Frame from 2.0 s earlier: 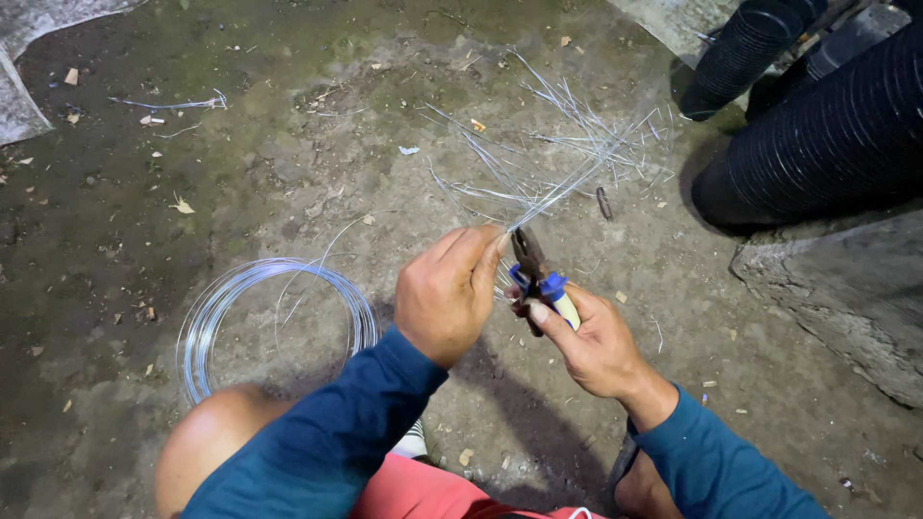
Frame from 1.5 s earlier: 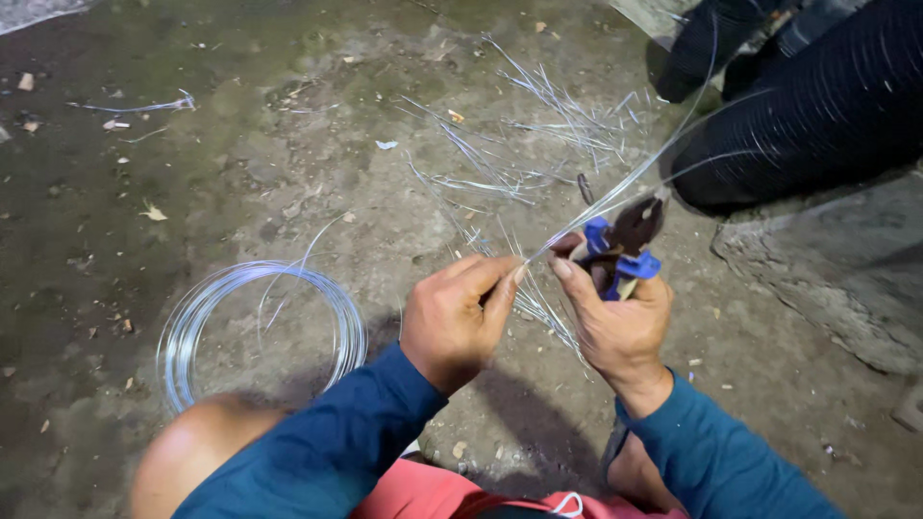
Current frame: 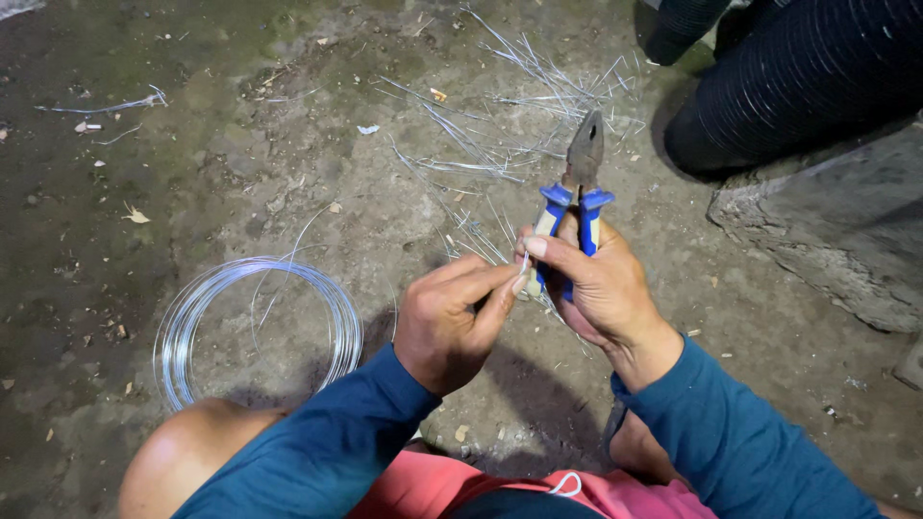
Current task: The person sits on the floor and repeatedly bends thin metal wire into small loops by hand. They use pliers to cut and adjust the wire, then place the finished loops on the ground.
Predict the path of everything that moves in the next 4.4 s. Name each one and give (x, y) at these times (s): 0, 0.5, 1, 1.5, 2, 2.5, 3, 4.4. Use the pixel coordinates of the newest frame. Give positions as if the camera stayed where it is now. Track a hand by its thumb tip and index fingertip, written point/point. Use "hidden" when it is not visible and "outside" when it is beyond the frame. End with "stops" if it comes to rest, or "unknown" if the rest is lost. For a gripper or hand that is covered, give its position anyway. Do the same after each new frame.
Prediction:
blue and cream handled pliers: (575, 199) (556, 237) (520, 281) (524, 283) (520, 280) (523, 278) (526, 281) (520, 263)
bunch of thin cut wire strands: (528, 257) (480, 187) (495, 163) (494, 156) (483, 160) (501, 155) (494, 154) (472, 183)
left hand: (516, 284)/(520, 269) (465, 242)/(468, 213) (459, 245)/(465, 211) (461, 253)/(470, 220) (458, 245)/(463, 213) (458, 244)/(466, 217) (464, 249)/(471, 219) (455, 231)/(452, 219)
right hand: (539, 243)/(566, 254) (557, 260)/(533, 263) (536, 307)/(509, 315) (539, 302)/(515, 315) (534, 300)/(519, 323) (537, 298)/(517, 314) (538, 299)/(523, 327) (521, 291)/(513, 264)

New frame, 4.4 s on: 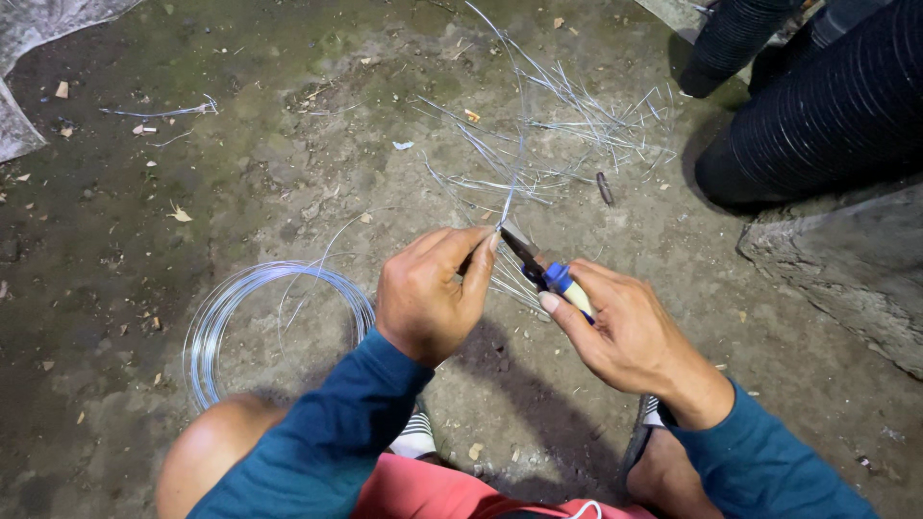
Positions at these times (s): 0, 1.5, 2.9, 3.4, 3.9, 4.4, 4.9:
blue and cream handled pliers: (549, 277) (548, 279) (594, 409) stops
bunch of thin cut wire strands: (509, 199) (522, 217) (547, 244) (576, 223) (591, 252) (569, 256) (541, 253)
left hand: (491, 242)/(489, 231) (487, 245)/(505, 251) (519, 277)/(522, 287) (519, 282)/(528, 290) (529, 315)/(532, 324) (520, 319)/(518, 332) (517, 310)/(515, 319)
right hand: (549, 304)/(543, 278) (544, 299)/(542, 279) (526, 260)/(518, 267) (551, 244)/(542, 251) (626, 213)/(616, 221) (584, 230)/(572, 231) (542, 251)/(528, 255)

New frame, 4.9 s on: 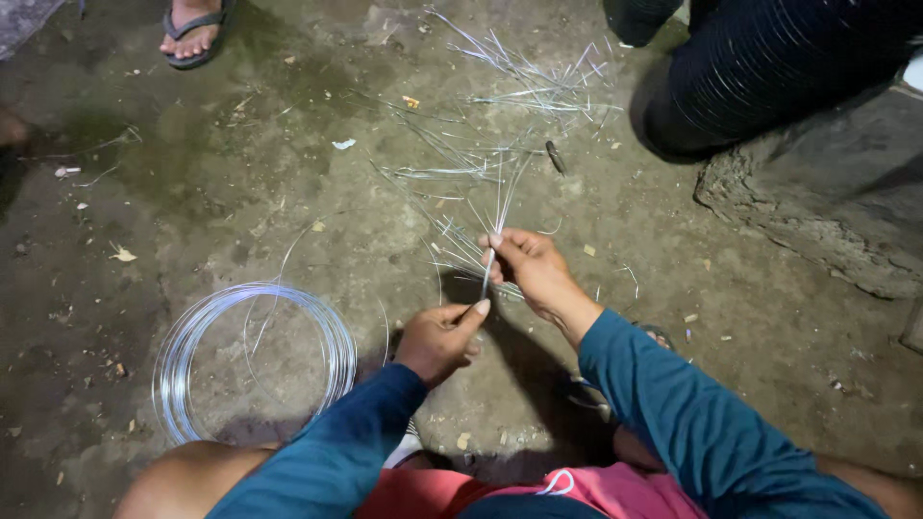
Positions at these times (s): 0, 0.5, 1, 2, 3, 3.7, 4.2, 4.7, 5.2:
bunch of thin cut wire strands: (495, 242) (389, 208) (355, 187) (480, 253) (472, 275) hidden hidden hidden hidden
left hand: (477, 306)/(478, 314) (409, 237)/(420, 228) (361, 203)/(374, 192) (470, 265)/(480, 269) (462, 282)/(472, 271) (395, 247)/(338, 240) (363, 221)/(305, 188) (355, 217)/(312, 179) (367, 222)/(332, 181)
right hand: (495, 239)/(482, 245) (448, 302)/(445, 314) (441, 342)/(437, 348) (489, 254)/(484, 253) (475, 267)/(486, 262) (509, 329)/(511, 331) (564, 190)/(567, 185) (587, 344)/(595, 339) (592, 342)/(596, 338)

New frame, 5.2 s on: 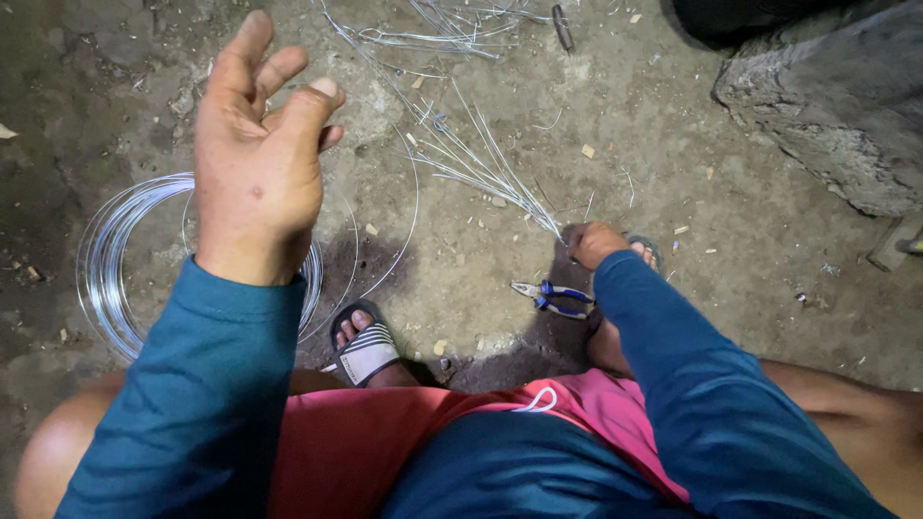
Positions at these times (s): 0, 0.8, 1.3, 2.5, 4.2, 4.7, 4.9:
long free strand of the silver wire coil: (417, 190) (417, 190) hidden (425, 160) (335, 178) (259, 101) (286, 89)
left hand: (319, 89)/(257, 14) (428, 140)/(420, 87) (457, 171)/(463, 146) outside (461, 256)/(455, 253) (233, 14)/(262, 15) (256, 19)/(282, 8)
right hand: (573, 246)/(577, 241) (817, 89)/(832, 93) (476, 140)/(491, 128) (430, 153)/(429, 142) outside (503, 100)/(487, 118) (450, 146)/(438, 163)

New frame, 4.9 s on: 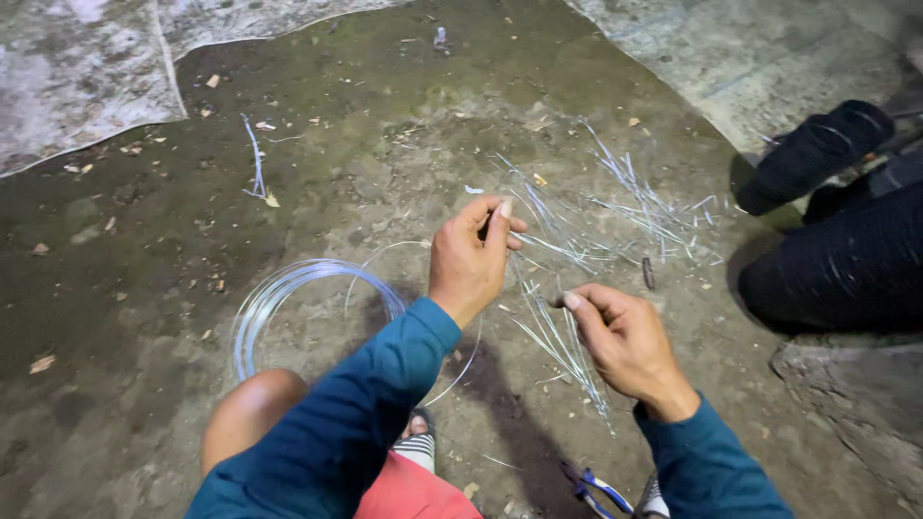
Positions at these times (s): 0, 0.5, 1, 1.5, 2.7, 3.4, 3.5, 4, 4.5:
long free strand of the silver wire coil: (505, 238) (558, 282) (546, 276) (538, 276) (630, 264) (646, 294) (644, 296) (635, 303) (627, 304)
left hand: (506, 208)/(514, 208) (562, 236)/(578, 233) (527, 209)/(541, 197) (524, 209)/(535, 198) (609, 277)/(610, 265) (603, 314)/(611, 299) stops
right hand: (570, 298)/(556, 308) (559, 303)/(558, 329) (552, 307)/(539, 318) (543, 304)/(526, 313) (660, 245)/(651, 256) (693, 278)/(666, 284) (684, 282)/(661, 286) (651, 305)/(637, 304) (636, 311)/(620, 312)

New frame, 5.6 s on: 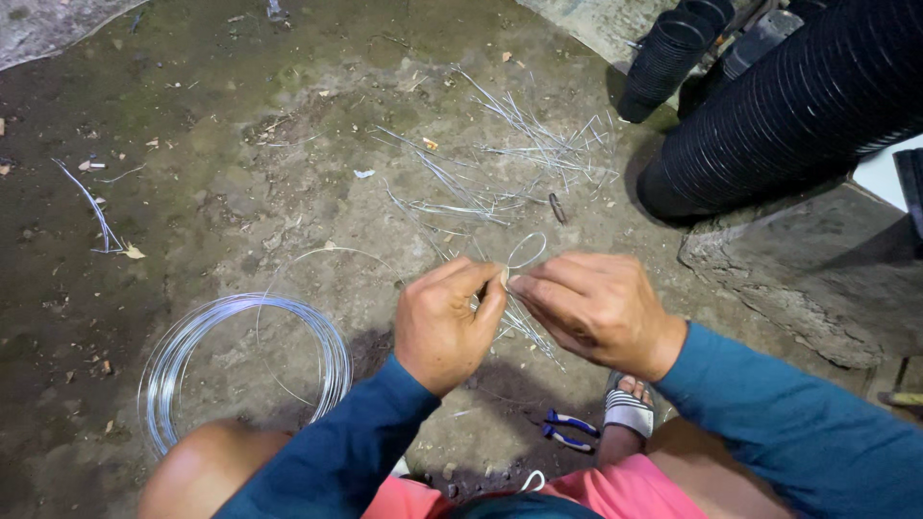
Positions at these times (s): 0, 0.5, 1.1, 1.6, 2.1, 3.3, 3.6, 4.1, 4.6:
long free strand of the silver wire coil: (519, 259) (555, 307) (514, 286) (533, 306) (519, 260) (542, 312) (523, 275) (522, 264) (529, 311)
left hand: (502, 281)/(501, 269) (520, 317)/(527, 306) (502, 289)/(505, 282) (508, 312)/(515, 299) (498, 277)/(502, 261) (513, 322)/(522, 308) (500, 290)/(505, 275) (497, 289)/(503, 268) (510, 326)/(519, 312)
right hand: (524, 306)/(516, 287) (545, 293)/(541, 291) (534, 298)/(538, 286) (532, 289)/(529, 295) (524, 281)/(515, 285) (540, 301)/(535, 311) (526, 292)/(515, 297) (526, 288)/(534, 291) (534, 302)/(539, 306)

